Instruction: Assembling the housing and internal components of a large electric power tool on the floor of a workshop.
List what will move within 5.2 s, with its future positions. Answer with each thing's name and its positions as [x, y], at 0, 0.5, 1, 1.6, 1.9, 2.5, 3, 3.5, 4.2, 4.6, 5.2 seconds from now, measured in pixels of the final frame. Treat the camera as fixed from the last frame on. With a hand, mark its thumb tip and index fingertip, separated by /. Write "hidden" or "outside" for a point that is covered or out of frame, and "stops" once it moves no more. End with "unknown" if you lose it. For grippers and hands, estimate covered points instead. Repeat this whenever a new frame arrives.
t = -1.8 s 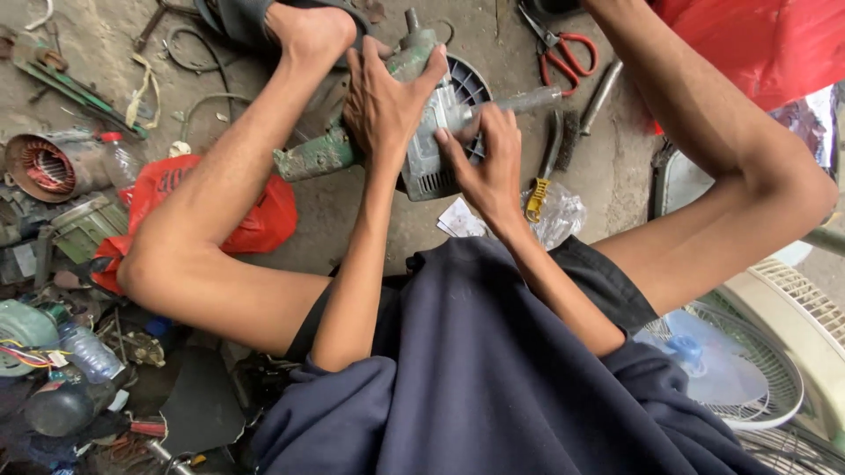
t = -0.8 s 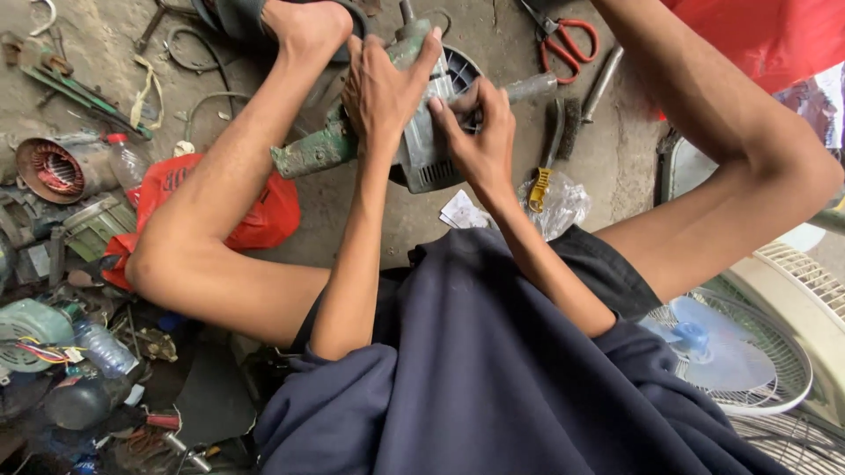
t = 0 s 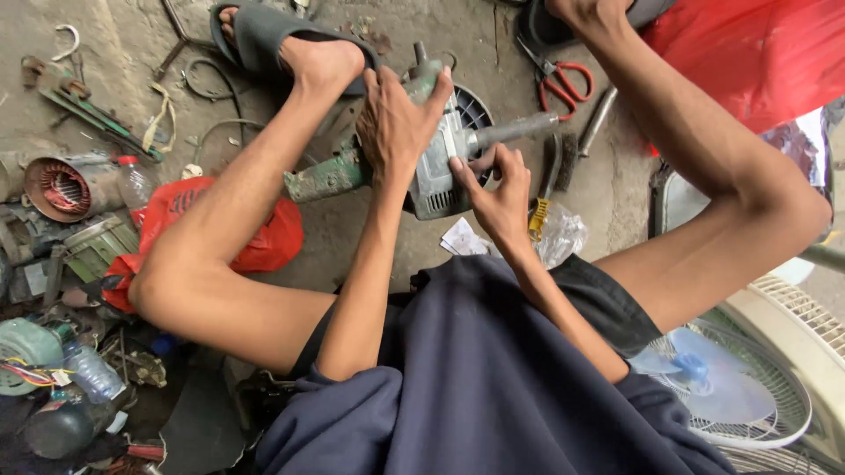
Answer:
small piece of sandpaper: [459, 161] [447, 124] [452, 141] [452, 137] [449, 137] [450, 160] [452, 171] [460, 180] [457, 178] [451, 149] [449, 138]
left hand: [450, 72]/[400, 93] [442, 80]/[393, 94] [444, 76]/[401, 93] [443, 69]/[398, 86] [442, 68]/[396, 84] [442, 65]/[396, 77] [440, 76]/[400, 91] stops
right hand: [455, 164]/[475, 181] [441, 126]/[464, 139] [447, 141]/[470, 153] [446, 141]/[468, 151] [443, 140]/[466, 152] [440, 159]/[467, 174] [444, 174]/[473, 186] [455, 181]/[478, 197] [450, 179]/[475, 193] [446, 150]/[467, 164] [444, 137]/[467, 153]

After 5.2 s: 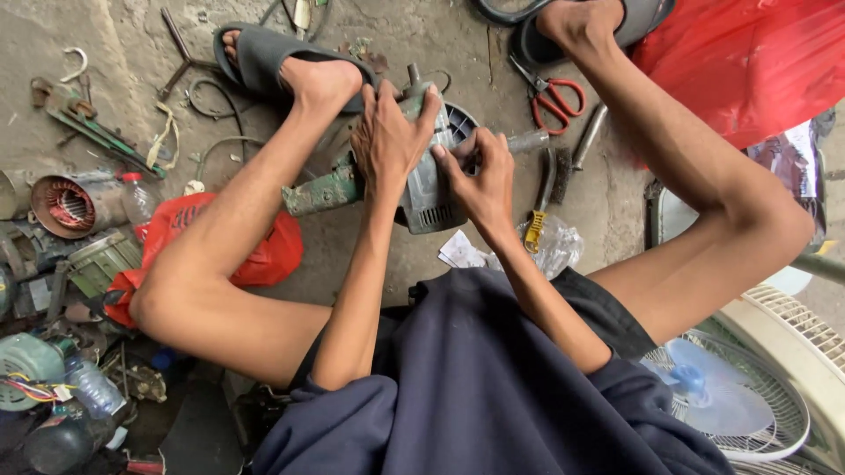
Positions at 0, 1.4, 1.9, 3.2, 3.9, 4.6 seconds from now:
small piece of sandpaper: [444, 150] [438, 149] [439, 151] [433, 147] [444, 170] [451, 193]
left hand: [436, 90]/[397, 106] [427, 93]/[390, 103] [429, 91]/[392, 97] [429, 89]/[392, 97] [424, 90]/[391, 90] [425, 83]/[390, 98]
right hand: [439, 150]/[461, 165] [428, 148]/[452, 161] [430, 149]/[453, 159] [428, 147]/[450, 159] [438, 171]/[461, 186] [446, 193]/[468, 209]

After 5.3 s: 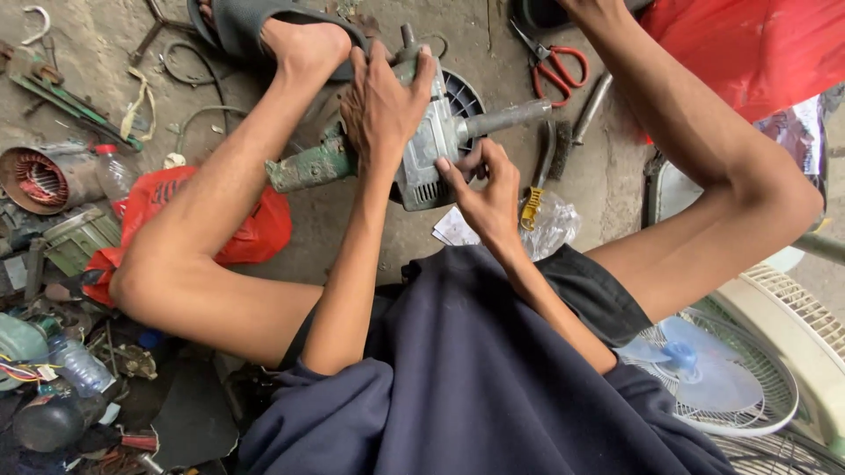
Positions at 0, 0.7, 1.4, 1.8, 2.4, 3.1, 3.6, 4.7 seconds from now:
large green and grey electric drill: [419, 137] [420, 144] [422, 136] [425, 140] [419, 134] [423, 132] [427, 121] [434, 107]
small piece of sandpaper: [448, 162] [489, 93] [554, 131] [509, 142] [505, 154] [500, 141] [486, 159] [436, 133]
left hand: [430, 51]/[390, 65] [428, 61]/[390, 78] [428, 59]/[390, 76] [436, 59]/[393, 74] [346, 113]/[333, 139] [346, 110]/[339, 141] [364, 128]/[343, 139] [368, 178]/[347, 151]
right hand: [442, 164]/[468, 180] [484, 96]/[502, 107] [552, 129]/[561, 137] [504, 146]/[514, 133] [503, 157]/[510, 151] [495, 139]/[506, 135] [481, 159]/[495, 153] [424, 134]/[452, 143]

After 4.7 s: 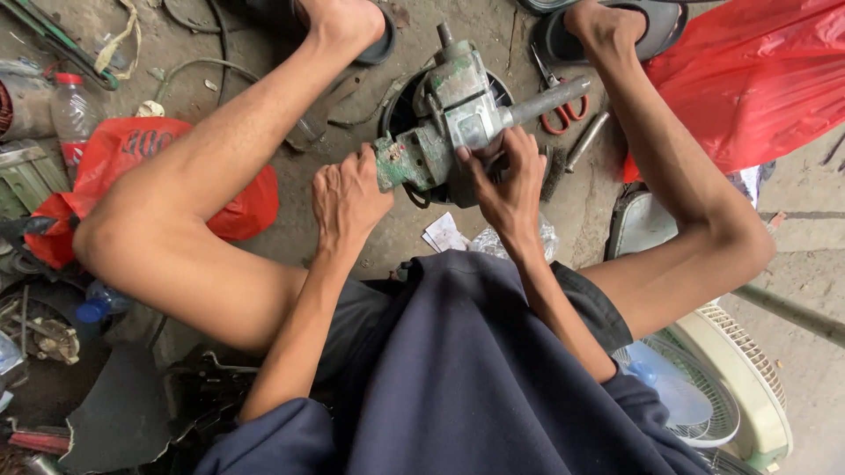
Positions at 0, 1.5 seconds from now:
large green and grey electric drill: [461, 121] [445, 133]
small piece of sandpaper: [469, 152] [455, 115]
right hand: [456, 150]/[484, 165] [443, 115]/[472, 125]

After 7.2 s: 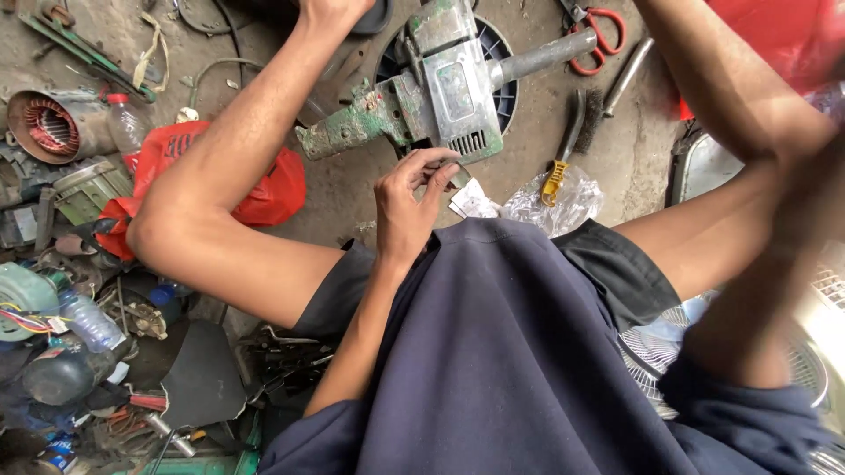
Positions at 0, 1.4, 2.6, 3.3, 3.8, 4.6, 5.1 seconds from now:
large green and grey electric drill: [450, 82] [445, 79] [446, 70] [446, 62] [443, 71] [441, 71] [447, 64]
small piece of sandpaper: [456, 173] [480, 93] [479, 85] [482, 80] [467, 53] [456, 19] [471, 56]
left hand: [456, 170]/[456, 158] [478, 5]/outside outside outside outside outside outside
right hand: [728, 128]/[686, 100] [476, 95]/[496, 105] [472, 89]/[492, 102] [471, 84]/[493, 92] [463, 56]/[489, 49] [451, 24]/[484, 18] [464, 54]/[494, 48]

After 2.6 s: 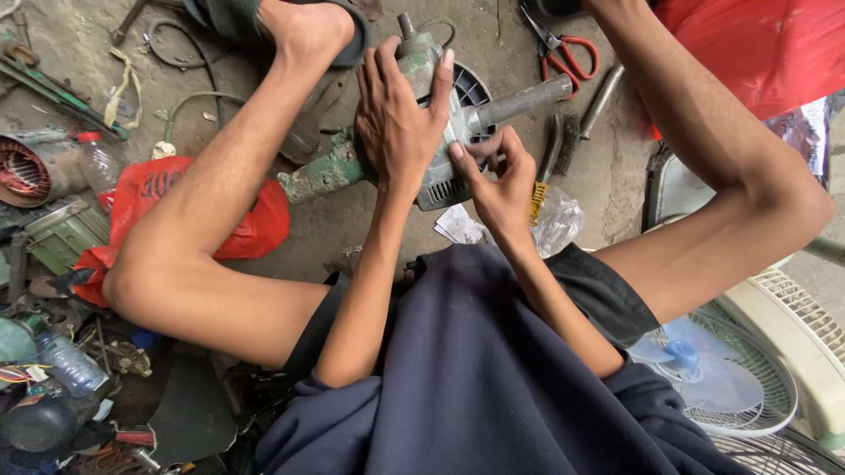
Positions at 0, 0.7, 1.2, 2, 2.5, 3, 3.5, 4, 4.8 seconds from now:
small piece of sandpaper: [461, 148] [464, 144] [449, 120] [437, 86] [453, 120] [469, 158] [495, 150] [511, 155] [465, 144]
left hand: [451, 56]/[396, 42] [412, 52]/[401, 37] [403, 57]/[403, 42] [399, 55]/[397, 43] [400, 53]/[402, 49] [402, 51]/[400, 43] [399, 53]/[395, 37] [398, 53]/[403, 47] [446, 75]/[384, 53]
right hand: [454, 150]/[475, 165] [454, 148]/[475, 156] [445, 122]/[471, 117] [432, 90]/[466, 85] [446, 118]/[476, 114] [459, 157]/[487, 148] [489, 151]/[501, 150] [512, 161]/[521, 150] [462, 145]/[482, 150]

